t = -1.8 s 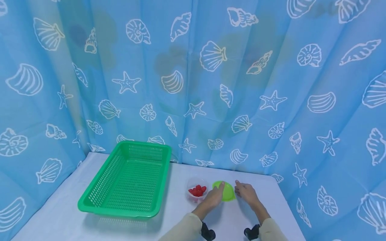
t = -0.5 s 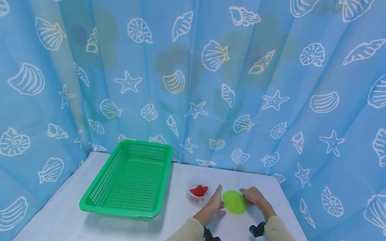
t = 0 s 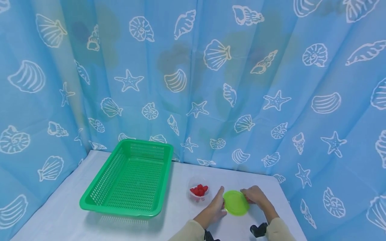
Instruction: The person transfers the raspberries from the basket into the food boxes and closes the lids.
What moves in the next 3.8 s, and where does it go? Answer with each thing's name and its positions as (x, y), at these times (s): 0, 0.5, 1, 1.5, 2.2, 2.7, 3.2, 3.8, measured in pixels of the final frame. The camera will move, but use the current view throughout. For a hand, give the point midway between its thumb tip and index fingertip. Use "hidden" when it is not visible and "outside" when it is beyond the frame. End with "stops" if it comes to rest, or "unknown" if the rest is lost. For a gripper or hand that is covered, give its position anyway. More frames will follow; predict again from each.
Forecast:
round lime-green plastic lid: (236, 203) (238, 206) (231, 180) (224, 168) (220, 167) (219, 171) (210, 175) (206, 168)
left hand: (226, 189) (228, 186) (229, 167) (217, 158) (212, 161) (211, 165) (203, 164) (198, 164)
right hand: (245, 191) (247, 192) (242, 170) (238, 161) (233, 162) (231, 164) (222, 167) (217, 170)

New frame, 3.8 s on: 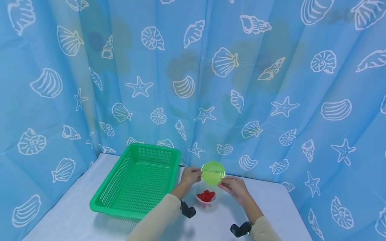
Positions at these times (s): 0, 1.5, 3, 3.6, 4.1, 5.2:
round lime-green plastic lid: (213, 173) (207, 182) (208, 189) (212, 190) stops
left hand: (204, 169) (201, 174) (201, 181) (205, 184) stops
right hand: (224, 175) (218, 184) (221, 186) stops

